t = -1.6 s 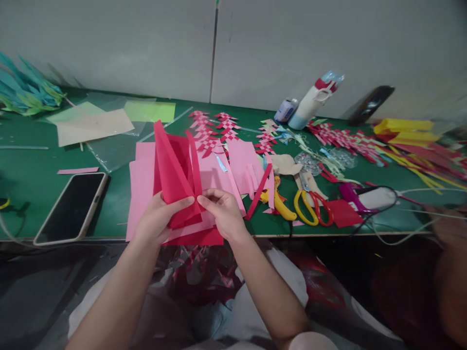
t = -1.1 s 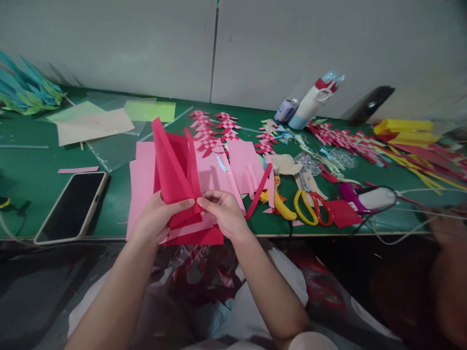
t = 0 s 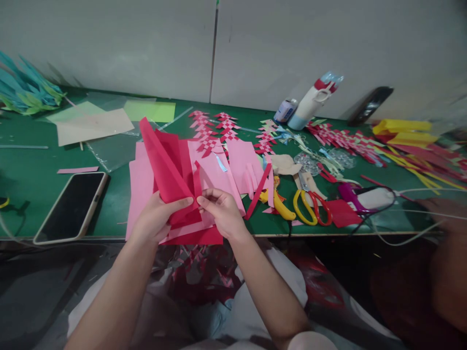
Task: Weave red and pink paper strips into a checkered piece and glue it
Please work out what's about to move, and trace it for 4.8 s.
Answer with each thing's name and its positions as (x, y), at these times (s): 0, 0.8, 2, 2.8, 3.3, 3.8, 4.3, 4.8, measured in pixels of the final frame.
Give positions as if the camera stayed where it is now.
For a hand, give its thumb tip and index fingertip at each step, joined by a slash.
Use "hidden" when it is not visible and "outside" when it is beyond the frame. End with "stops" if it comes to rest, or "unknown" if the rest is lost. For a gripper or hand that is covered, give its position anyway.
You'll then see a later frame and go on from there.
red paper sheet: (170, 175) (168, 175) (171, 174) (178, 176) (190, 180) (202, 184) (204, 210) (211, 227)
narrow red paper strip: (198, 179) (195, 185) (205, 179) (258, 166) (249, 191) (252, 181) stops
left hand: (196, 198)/(191, 190) (198, 200)/(191, 191) (196, 202)/(189, 188) (203, 203)/(195, 193) (212, 210)/(202, 198) (220, 219)/(212, 202) (198, 198)/(193, 177) (187, 199)/(184, 195)
right hand: (196, 197)/(200, 196) (197, 200)/(200, 199) (208, 194)/(212, 194) (250, 161)/(250, 168) (232, 215)/(233, 226) (218, 183)/(218, 184) (205, 188)/(211, 191) (213, 209)/(217, 218)

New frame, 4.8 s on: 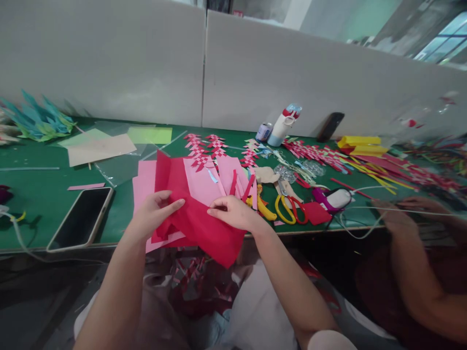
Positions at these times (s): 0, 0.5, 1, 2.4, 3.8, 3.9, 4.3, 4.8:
red paper sheet: (206, 226) (192, 221) (184, 217) (195, 222) (196, 230) (195, 232) (193, 231) (182, 229)
left hand: (186, 202)/(183, 201) (186, 199)/(185, 201) (178, 204)/(173, 203) (154, 204)/(144, 197) (184, 216)/(185, 210) (186, 217)/(187, 214) (176, 215)/(172, 213) (156, 210)/(150, 207)
right hand: (207, 210)/(210, 219) (190, 202)/(186, 188) (183, 203)/(178, 195) (239, 200)/(239, 211) (192, 211)/(190, 215) (192, 212)/(189, 217) (201, 214)/(199, 219) (221, 218)/(221, 223)

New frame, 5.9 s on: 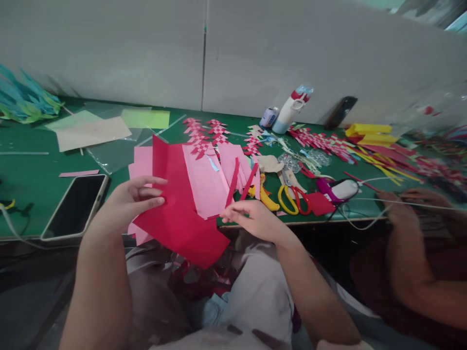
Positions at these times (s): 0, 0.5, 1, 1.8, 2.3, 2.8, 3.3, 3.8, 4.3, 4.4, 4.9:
red paper sheet: (182, 228) (186, 236) (190, 226) (195, 226) (197, 228) (198, 225) stops
left hand: (167, 198)/(165, 183) (184, 207)/(183, 195) (187, 202)/(185, 206) (189, 200)/(186, 203) (187, 197)/(184, 200) (188, 202)/(181, 204) (187, 204)/(182, 206) (186, 201)/(182, 203) (185, 199)/(181, 200) (185, 199)/(181, 201) (181, 197)/(177, 198)
right hand: (224, 214)/(220, 220) (186, 203)/(188, 202) (185, 200)/(188, 197) (188, 201)/(191, 196) (189, 200)/(192, 194) (189, 197)/(193, 195) (188, 201)/(192, 197) (190, 203)/(192, 198) stops

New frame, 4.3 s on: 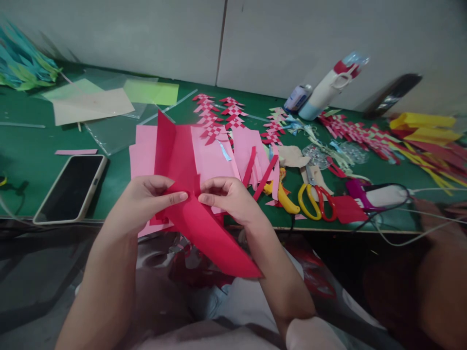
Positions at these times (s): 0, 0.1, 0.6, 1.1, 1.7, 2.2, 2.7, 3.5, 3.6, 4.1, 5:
red paper sheet: (204, 228) (204, 229) (205, 227) (204, 225) (202, 222) (201, 221) (198, 220) (186, 188) (188, 181) (205, 205) (201, 198)
left hand: (190, 195)/(185, 195) (189, 195)/(185, 195) (185, 192)/(180, 192) (183, 190)/(179, 189) (178, 188)/(173, 186) (175, 185)/(168, 184) (171, 183)/(165, 182) (144, 163)/(124, 148) (152, 165)/(144, 161) (199, 181)/(195, 183) (201, 186)/(197, 183)
right hand: (196, 201)/(200, 193) (196, 202)/(200, 194) (197, 200)/(201, 193) (196, 198)/(201, 195) (198, 200)/(201, 196) (199, 201)/(201, 198) (201, 201)/(205, 198) (208, 186)/(211, 185) (212, 179)/(215, 179) (200, 183)/(205, 182) (201, 184)/(206, 181)

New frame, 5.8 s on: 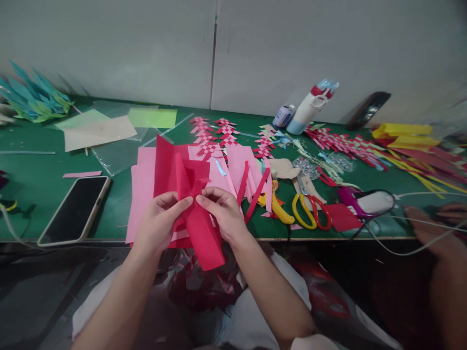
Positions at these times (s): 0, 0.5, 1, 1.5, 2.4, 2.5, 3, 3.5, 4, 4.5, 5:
red paper sheet: (197, 212) (198, 209) (197, 208) (197, 206) (196, 201) (196, 201) (195, 198) (192, 195) (191, 192) (192, 192) (196, 192)
left hand: (194, 196)/(191, 199) (198, 201)/(192, 201) (195, 196)/(190, 198) (199, 201)/(193, 199) (196, 198)/(194, 197) (196, 199)/(193, 197) (198, 204)/(193, 198) (196, 200)/(192, 194) (193, 197)/(191, 194) (196, 197)/(192, 196) (198, 198)/(194, 194)
right hand: (197, 197)/(201, 194) (197, 198)/(201, 196) (198, 198)/(200, 195) (200, 196)/(202, 195) (200, 196)/(204, 194) (201, 196)/(204, 194) (201, 197)/(203, 197) (201, 197)/(203, 196) (201, 197)/(204, 197) (203, 203)/(204, 203) (208, 205)/(207, 200)

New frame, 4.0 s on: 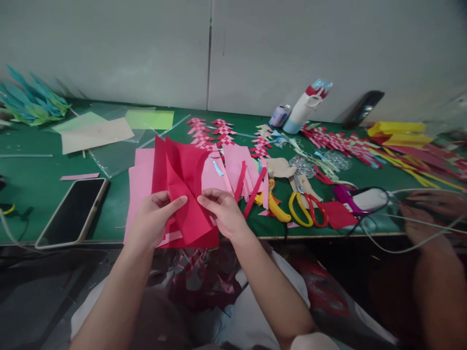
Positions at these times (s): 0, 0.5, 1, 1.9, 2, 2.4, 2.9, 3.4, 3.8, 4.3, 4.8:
red paper sheet: (188, 193) (188, 192) (193, 192) (195, 191) (195, 191) (194, 188) (200, 183) stops
left hand: (190, 196)/(188, 194) (192, 197)/(188, 196) (195, 198)/(191, 194) (198, 197)/(192, 194) (198, 196)/(192, 193) (195, 195)/(191, 193) (202, 200)/(197, 196) stops
right hand: (198, 197)/(201, 196) (200, 203)/(201, 203) (204, 204)/(203, 200) (206, 202)/(207, 201) (207, 202)/(208, 202) (205, 205)/(206, 200) (210, 199)/(213, 194) (213, 197)/(212, 194) (210, 198)/(208, 194) (211, 199)/(210, 194) (210, 202)/(212, 194)

